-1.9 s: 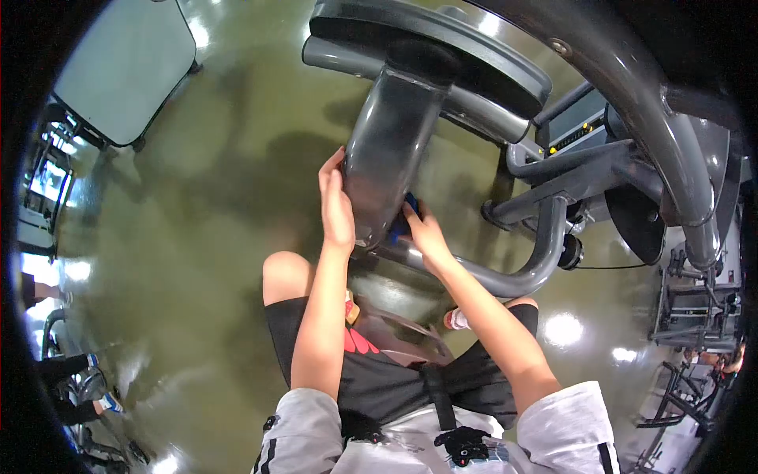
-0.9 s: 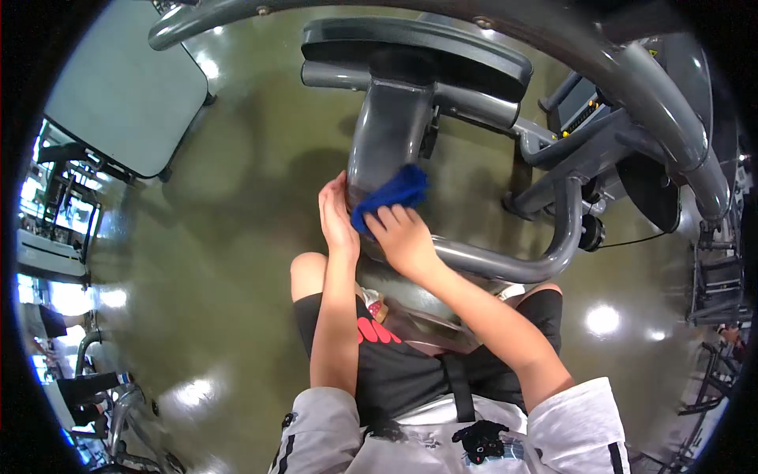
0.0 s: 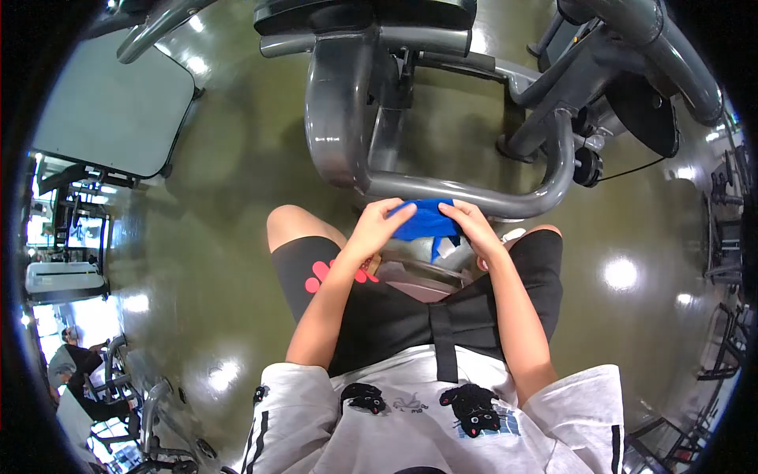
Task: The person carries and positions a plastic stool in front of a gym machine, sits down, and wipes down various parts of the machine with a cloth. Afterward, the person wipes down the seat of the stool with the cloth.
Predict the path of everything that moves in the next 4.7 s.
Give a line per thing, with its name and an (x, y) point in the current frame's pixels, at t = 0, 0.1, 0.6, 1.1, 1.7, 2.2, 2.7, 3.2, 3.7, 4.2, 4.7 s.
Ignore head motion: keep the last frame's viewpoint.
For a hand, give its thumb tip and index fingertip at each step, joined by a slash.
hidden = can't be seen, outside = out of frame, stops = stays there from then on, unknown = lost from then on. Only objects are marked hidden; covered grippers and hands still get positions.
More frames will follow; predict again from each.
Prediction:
blue cleaning cloth: (424, 222) (415, 230) (403, 244) (432, 180) (443, 191) (434, 192) (451, 226) (423, 281) (396, 269) (408, 258) (389, 258)
left hand: (414, 208)/(413, 215) (404, 199)/(417, 208) (402, 213)/(414, 210) (383, 185)/(378, 176) (401, 198)/(402, 187) (393, 204)/(392, 191) (434, 270)/(418, 267) (424, 272)/(403, 281) (395, 191)/(398, 196) (383, 182)/(388, 187) (385, 179)/(387, 184)
right hand: (439, 204)/(434, 210) (439, 206)/(439, 205) (409, 251)/(402, 235) (490, 185)/(486, 165) (484, 224)/(482, 211) (469, 212)/(468, 202) (471, 221)/(468, 196) (418, 277)/(409, 271) (395, 280)/(380, 272) (402, 262)/(398, 260) (394, 281)/(382, 274)

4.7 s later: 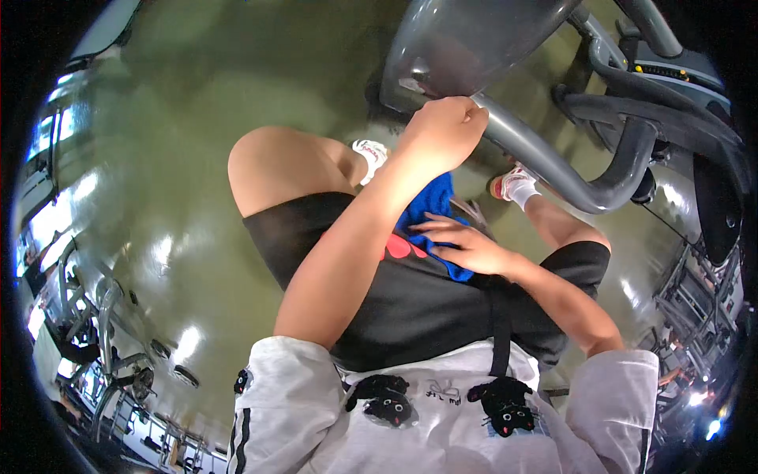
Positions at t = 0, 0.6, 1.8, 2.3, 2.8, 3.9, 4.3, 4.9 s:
blue cleaning cloth: (434, 219) (427, 197) (399, 204) (498, 263) (495, 249) (451, 230) (496, 246) (488, 257)
left hand: (480, 116)/(472, 117) (474, 139)/(456, 114) (473, 152)/(460, 137) (510, 199)/(501, 181) (477, 258)/(455, 243) (487, 180)/(482, 181) (485, 198)/(478, 195) (482, 177)/(483, 171)
right hand: (435, 256)/(417, 237) (410, 177)/(404, 170) (384, 201)/(380, 193) (503, 269)/(495, 258) (494, 254)/(494, 233) (451, 258)/(435, 234) (497, 262)/(489, 248) (489, 270)/(467, 244)

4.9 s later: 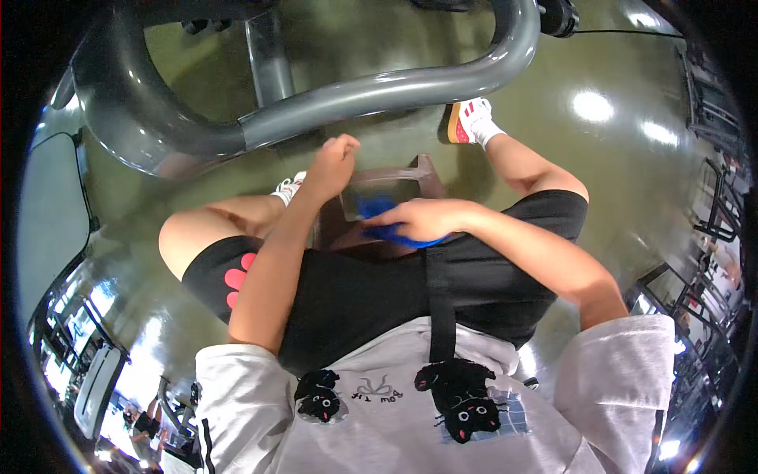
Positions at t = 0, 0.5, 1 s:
blue cleaning cloth: (391, 223) (349, 219) (411, 168)
left hand: (351, 151)/(354, 144) (338, 138)/(342, 136) (364, 143)/(368, 142)
right hand: (399, 234)/(361, 225) (366, 224)/(345, 220) (424, 144)/(400, 138)

